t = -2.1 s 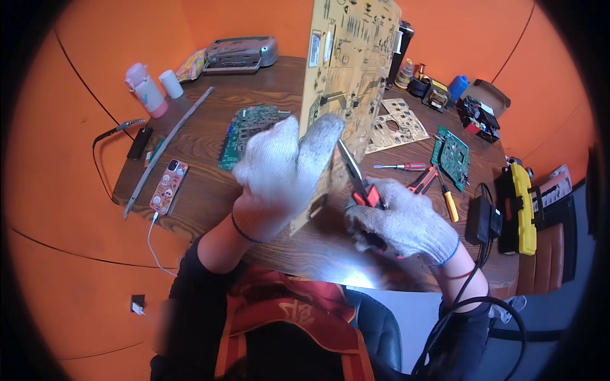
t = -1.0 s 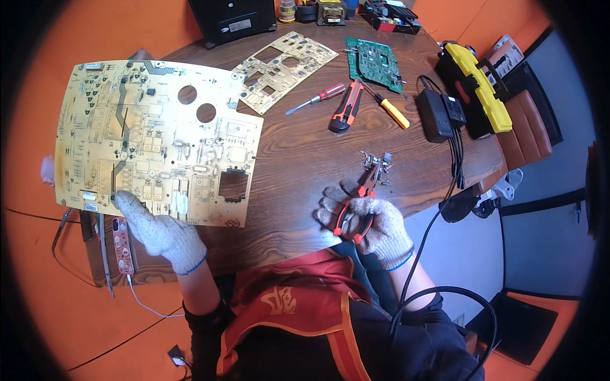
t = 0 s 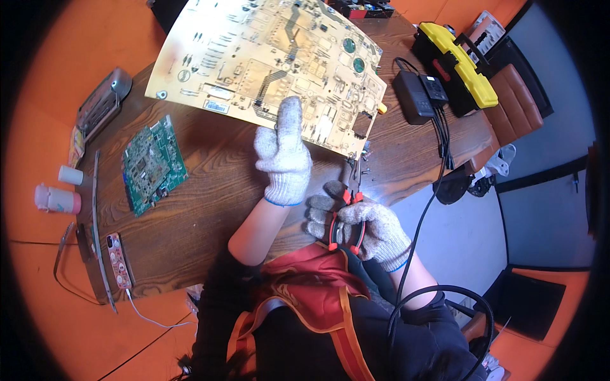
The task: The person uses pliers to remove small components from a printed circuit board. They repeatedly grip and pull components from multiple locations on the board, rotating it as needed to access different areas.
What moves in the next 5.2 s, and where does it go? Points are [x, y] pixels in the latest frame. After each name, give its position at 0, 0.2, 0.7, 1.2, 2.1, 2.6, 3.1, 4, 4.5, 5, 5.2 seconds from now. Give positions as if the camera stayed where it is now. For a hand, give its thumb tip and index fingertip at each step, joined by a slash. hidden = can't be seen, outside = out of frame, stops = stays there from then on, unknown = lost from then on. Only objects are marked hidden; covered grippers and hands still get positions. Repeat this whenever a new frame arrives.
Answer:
large tan circuit board: [286, 62] [286, 62] [248, 80] [221, 109] [234, 132] [225, 135] [209, 135] [187, 143] [181, 147] [192, 148] [192, 146]
red and black needle-nose pliers: [352, 198] [347, 203] [364, 195] [383, 156] [404, 161] [402, 159] [401, 159] [397, 161] [387, 162] stops
left hand: [257, 121]/[283, 99] [262, 117]/[288, 94] [236, 111]/[227, 94] [206, 159]/[229, 110] [244, 211]/[240, 177] [252, 214]/[252, 180] [240, 202]/[242, 164] [220, 194]/[235, 156] [213, 195]/[234, 159] [208, 191]/[235, 160] [212, 195]/[232, 162]
right hand: [343, 214]/[329, 187] [342, 221]/[328, 191] [357, 208]/[347, 182] [364, 164]/[362, 130] [374, 169]/[373, 136] [367, 168]/[372, 139] [406, 151]/[395, 126] [394, 146]/[388, 131] [385, 148]/[382, 133] [384, 151]/[380, 135] [384, 153]/[380, 137]

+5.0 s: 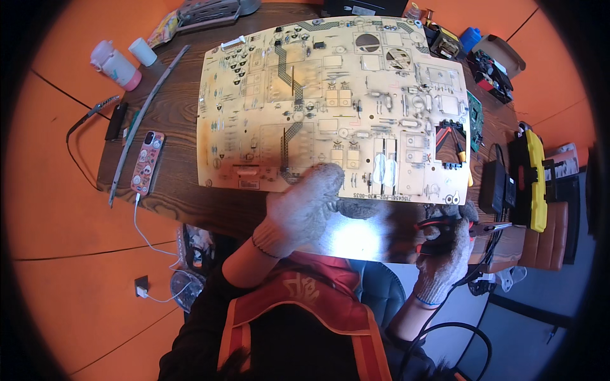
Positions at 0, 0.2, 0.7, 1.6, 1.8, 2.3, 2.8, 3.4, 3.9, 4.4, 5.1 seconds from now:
large tan circuit board: [329, 112] [324, 109] [325, 107] [334, 110] [331, 110] [330, 114] [301, 113] [289, 114] [286, 118] [295, 120] [280, 118]
red and black needle-nose pliers: [462, 231] [461, 230] [458, 232] [461, 232] [462, 233] [457, 234] [449, 217] [435, 199] [420, 201] [425, 209] [404, 217]
left hand: [323, 164]/[358, 151] [319, 169]/[349, 149] [289, 181]/[321, 166] [293, 184]/[298, 150] [283, 183]/[298, 158] [290, 187]/[300, 164] [283, 196]/[299, 175] [266, 186]/[289, 158] [304, 185]/[309, 168] [304, 187]/[309, 167] [310, 189]/[316, 170]
right hand: [463, 221]/[465, 206] [462, 223]/[466, 208] [456, 223]/[462, 207] [450, 227]/[458, 206] [450, 227]/[457, 207] [446, 224]/[452, 206] [447, 216]/[462, 194] [446, 209]/[452, 178] [426, 206]/[432, 193] [426, 222]/[434, 191] [396, 219]/[407, 213]

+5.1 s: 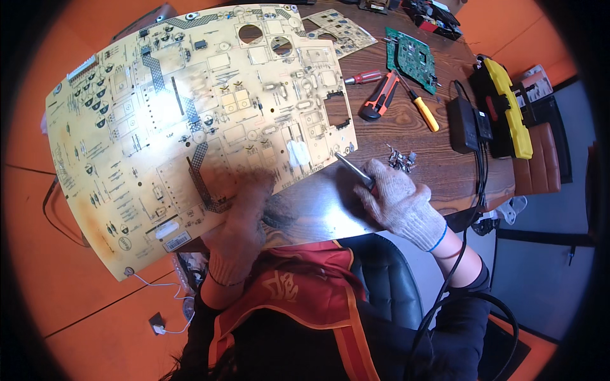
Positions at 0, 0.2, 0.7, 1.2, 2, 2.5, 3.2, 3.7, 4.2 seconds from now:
large tan circuit board: [202, 129] [203, 127] [253, 112] [217, 120] [195, 138] [215, 123] [218, 121] [213, 120] [212, 121]
red and black needle-nose pliers: [370, 184] [364, 198] [379, 225] [384, 178] [364, 164] [354, 201] [391, 195] [390, 183] [445, 185]
left hand: [254, 187]/[253, 166] [256, 186]/[257, 169] [240, 175]/[251, 160] [234, 176]/[234, 157] [197, 216]/[225, 166] [239, 197]/[241, 174] [261, 176]/[256, 145] [275, 172]/[261, 141] [285, 178]/[255, 132]
right hand: [361, 188]/[373, 179] [346, 215]/[354, 211] [387, 244]/[366, 247] [375, 180]/[385, 161] [360, 169]/[369, 154] [337, 207]/[333, 217] [368, 198]/[374, 181] [365, 189]/[371, 165] [412, 164]/[426, 133]

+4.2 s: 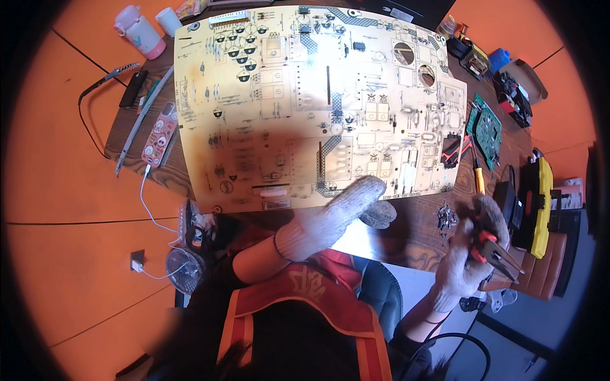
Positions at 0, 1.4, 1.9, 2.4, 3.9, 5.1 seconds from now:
large tan circuit board: [329, 105] [333, 106] [342, 109] [324, 110] [324, 105] [261, 101]
red and black needle-nose pliers: [486, 248] [420, 192] [431, 188] [413, 195] [410, 248] [408, 198]
left hand: [372, 188]/[362, 135] [375, 186]/[373, 145] [390, 207]/[384, 151] [384, 187]/[387, 152] [369, 147]/[376, 133] [308, 154]/[304, 136]
right hand: [469, 222]/[490, 203] [406, 210]/[409, 195] [436, 193]/[447, 164] [428, 195]/[443, 167] [424, 268]/[396, 282] [387, 206]/[396, 186]

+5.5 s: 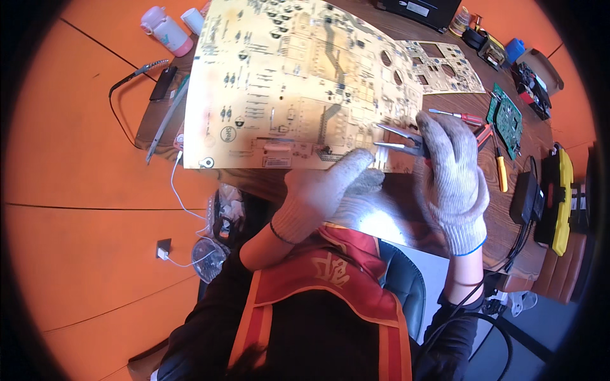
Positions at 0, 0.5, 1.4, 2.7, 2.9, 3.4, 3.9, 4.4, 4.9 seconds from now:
large tan circuit board: [315, 86] [329, 94] [337, 87] [337, 105] [346, 107] [350, 110] [357, 113] [366, 114] [371, 113]
red and black needle-nose pliers: [421, 149] [389, 153] [457, 231] [492, 224] [505, 230] [494, 222] [479, 224] [470, 232] [471, 231]
left hand: [362, 158]/[355, 134] [382, 191]/[374, 153] [357, 170]/[357, 159] [340, 162]/[349, 163] [351, 181]/[360, 184] [353, 194]/[356, 169] [369, 197]/[377, 170] [374, 207]/[383, 185] [356, 196]/[383, 186]
right hand: [434, 156]/[424, 118] [404, 151]/[387, 119] [451, 257]/[431, 232] [488, 232]/[498, 212] [496, 231]/[512, 210] [473, 218]/[497, 199] [458, 221]/[481, 201] [454, 228]/[470, 213] [458, 227]/[475, 215]

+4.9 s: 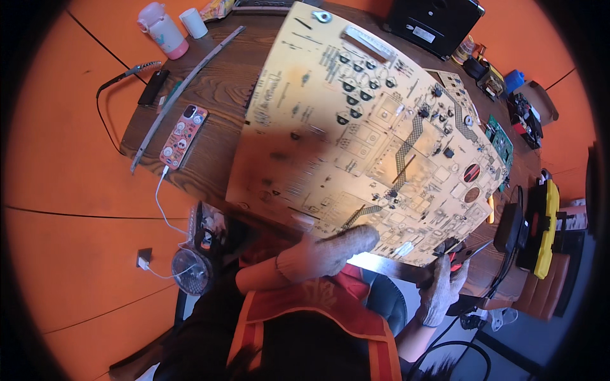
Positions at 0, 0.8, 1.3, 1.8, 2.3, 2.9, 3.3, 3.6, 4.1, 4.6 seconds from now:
large tan circuit board: [372, 148] [349, 142] [357, 144] [367, 104] [350, 80] [383, 132] [365, 126] [364, 126] [379, 143] [376, 154]
red and black needle-nose pliers: [456, 261] [435, 195] [439, 198] [421, 159] [415, 213] [395, 248] [368, 310] [371, 318] [403, 262] [408, 266]
left hand: [350, 233]/[377, 223] [371, 222]/[362, 181] [383, 229]/[381, 199] [373, 200]/[369, 175] [359, 176]/[359, 148] [376, 199]/[378, 179] [363, 171]/[360, 148] [361, 187]/[364, 168] [365, 228]/[374, 213] [360, 229]/[370, 202]
right hand: [444, 258]/[461, 245] [439, 204]/[454, 175] [452, 205]/[466, 189] [440, 178]/[445, 164] [396, 216]/[392, 242] [406, 237]/[387, 223] [362, 346]/[336, 315] [358, 359]/[328, 315] [407, 298]/[373, 265] [415, 298]/[381, 270]

